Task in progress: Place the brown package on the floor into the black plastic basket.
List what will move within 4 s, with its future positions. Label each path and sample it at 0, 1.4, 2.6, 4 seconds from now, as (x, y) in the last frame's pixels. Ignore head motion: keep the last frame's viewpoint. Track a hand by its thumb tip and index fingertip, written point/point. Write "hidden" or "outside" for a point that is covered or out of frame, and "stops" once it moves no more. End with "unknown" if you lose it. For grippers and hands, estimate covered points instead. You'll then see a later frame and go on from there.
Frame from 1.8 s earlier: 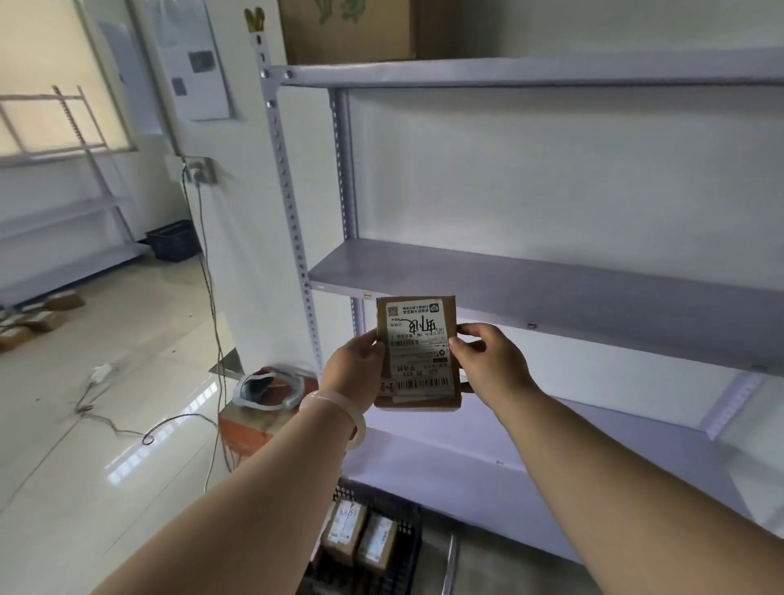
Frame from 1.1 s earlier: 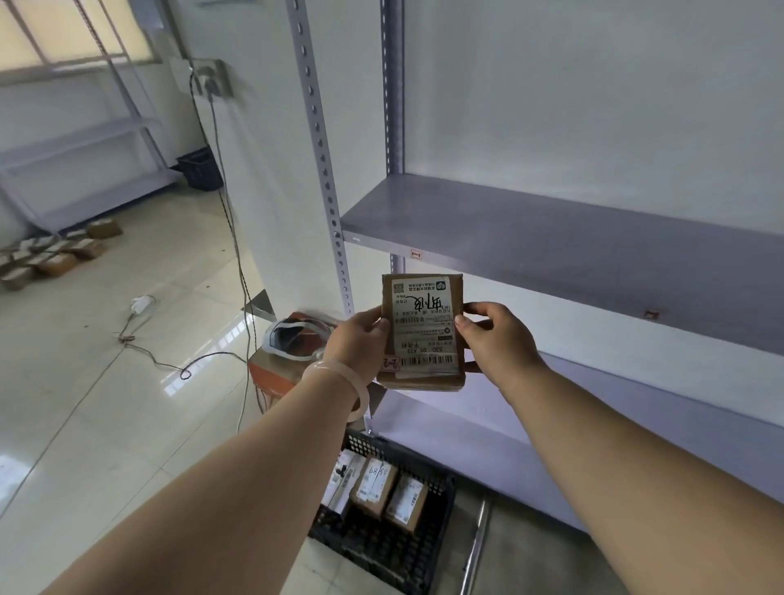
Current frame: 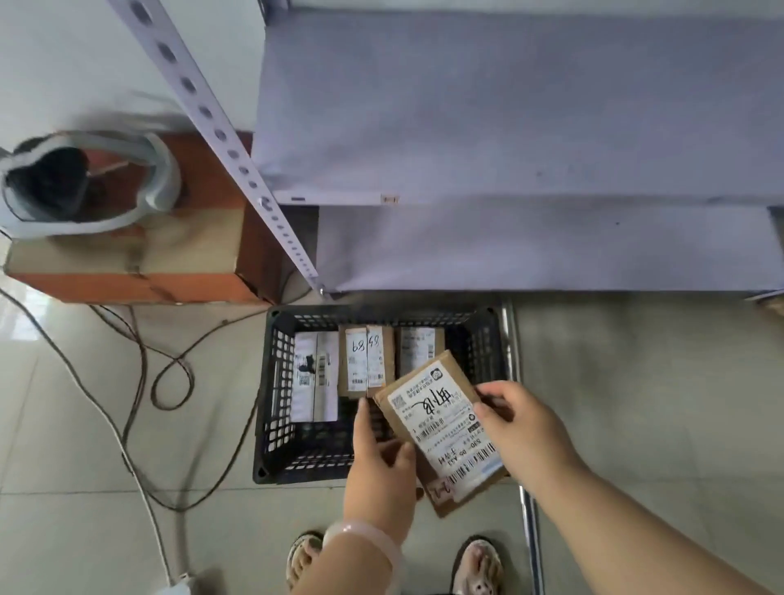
brown package with handwritten Chinese characters on its label: (441, 429) (389, 425) (371, 425) hidden
left hand: (409, 445)/(372, 395) (351, 435)/(348, 419) (350, 436)/(347, 439) unknown
right hand: (475, 403)/(472, 387) (421, 408)/(423, 390) (388, 423)/(392, 403) unknown

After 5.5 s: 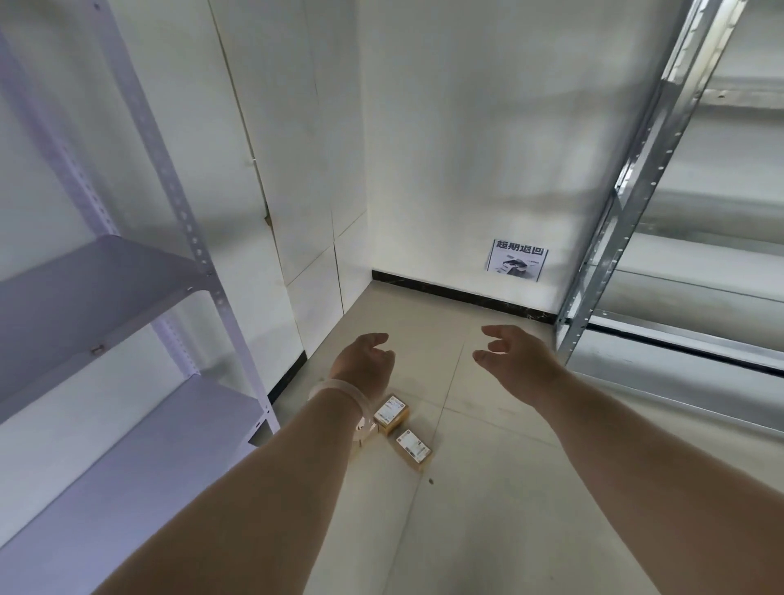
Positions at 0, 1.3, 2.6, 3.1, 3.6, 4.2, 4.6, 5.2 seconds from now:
slim brown package with a red-marked white label: (413, 448) (413, 448) (407, 422) (381, 318) (349, 202) (290, 227) (96, 398) hidden
left hand: (383, 347)/(387, 330) (398, 395)/(397, 392) (395, 419)/(391, 414) (369, 319)/(365, 311) (331, 197)/(327, 182) (267, 236)/(256, 206) (5, 482)/outside unknown
right hand: (472, 346)/(480, 326) (417, 382)/(414, 380) (415, 412)/(413, 411) (391, 307)/(386, 300) (364, 187)/(355, 176) (304, 201)/(282, 188) (116, 340)/(53, 322) unknown

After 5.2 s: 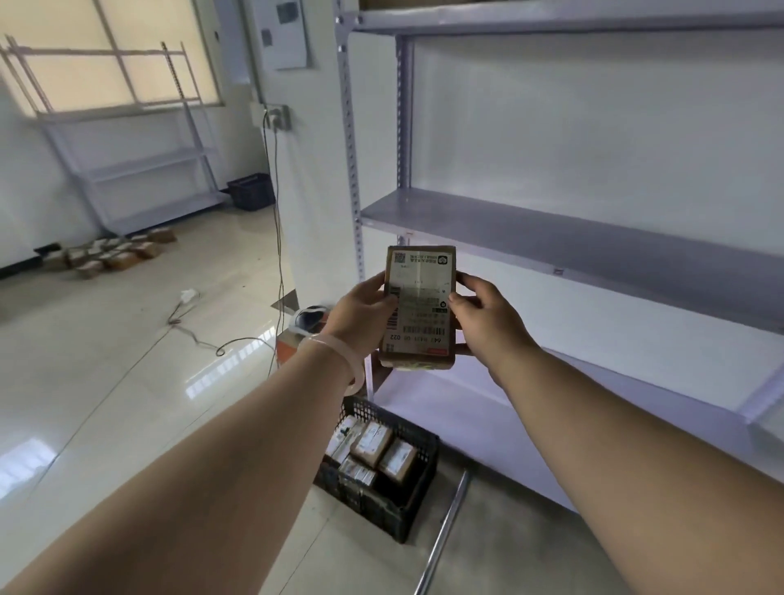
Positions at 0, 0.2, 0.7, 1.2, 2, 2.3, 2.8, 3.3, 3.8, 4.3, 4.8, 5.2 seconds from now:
slim brown package with a red-marked white label: (419, 307) (383, 308) (369, 286) (366, 307) (344, 410) (346, 424) (348, 425) (349, 422) hidden hidden hidden hidden
left hand: (391, 297)/(397, 270) (357, 299)/(361, 277) (352, 278)/(353, 265) (354, 301)/(361, 292) (337, 406)/(340, 399) (340, 426)/(346, 416) (344, 429)/(343, 420) (348, 423)/(348, 410) (366, 388)/(370, 382) (406, 312)/(419, 310) (512, 298)/(547, 291) outside
right hand: (451, 290)/(449, 270) (409, 291)/(410, 275) (389, 272)/(390, 265) (380, 304)/(388, 299) (348, 411)/(357, 412) (349, 426)/(357, 427) (350, 424)/(359, 426) (359, 423)/(365, 424) (382, 393)/(391, 392) (414, 328)/(433, 326) (539, 352)/(590, 353) outside

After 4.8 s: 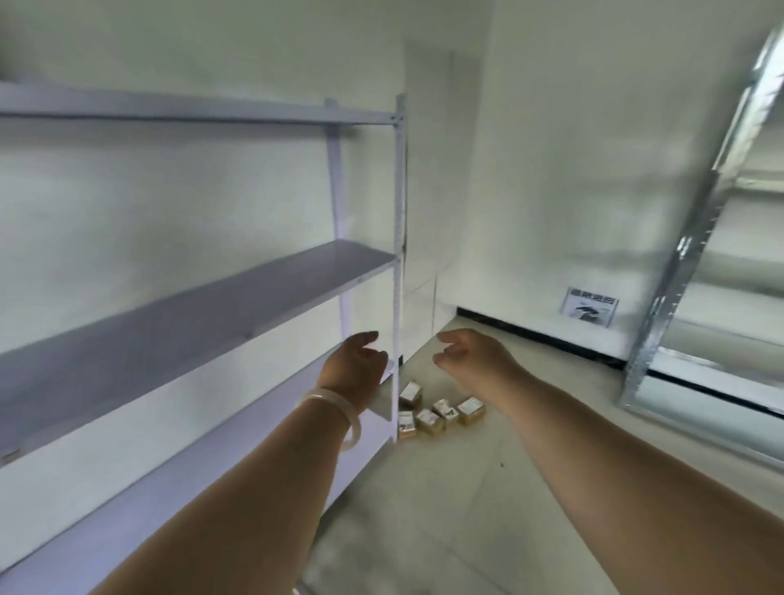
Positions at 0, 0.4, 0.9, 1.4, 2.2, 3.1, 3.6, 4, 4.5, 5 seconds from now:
brown package marked 4-1-5748: (470, 410) (470, 410) (470, 410) (470, 410) (470, 410) (470, 410) (470, 410) (477, 412) (476, 369) (473, 279)
left hand: (387, 343)/(385, 323) (543, 288)/(533, 274) (541, 261)/(540, 255) (526, 240)/(526, 238) (484, 272)/(480, 273) (466, 383)/(462, 382) (463, 403)/(459, 398) (470, 408)/(469, 408) (466, 367)/(462, 363) (463, 274)/(463, 270)
right hand: (444, 349)/(445, 329) (606, 295)/(601, 281) (578, 269)/(578, 259) (552, 247)/(555, 241) (514, 274)/(512, 273) (491, 376)/(489, 375) (484, 411)/(487, 411) (483, 407)/(482, 406) (483, 363)/(480, 359) (482, 273)/(479, 267)

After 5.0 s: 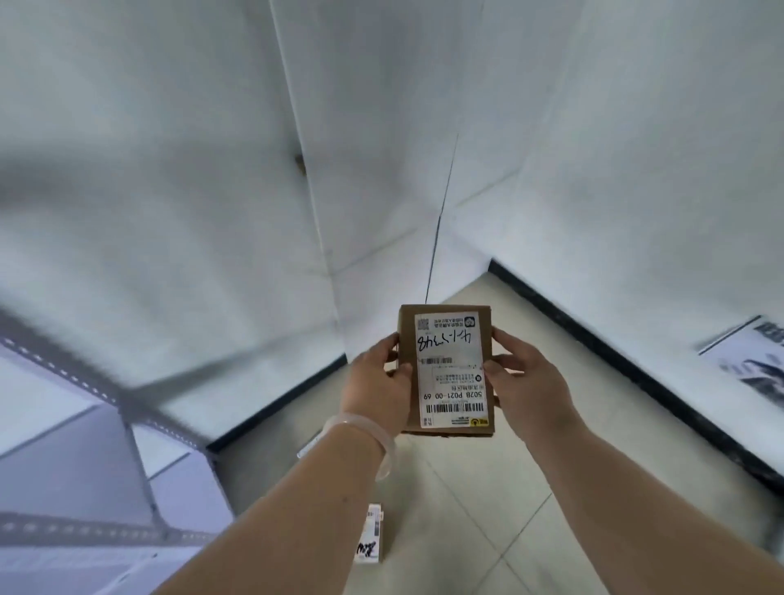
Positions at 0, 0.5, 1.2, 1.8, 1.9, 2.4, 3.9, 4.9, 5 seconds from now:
brown package marked 4-1-5748: (447, 371) outside hidden hidden hidden hidden hidden outside outside
left hand: (404, 356)/(414, 329) outside unknown
right hand: (489, 359)/(489, 323) outside unknown

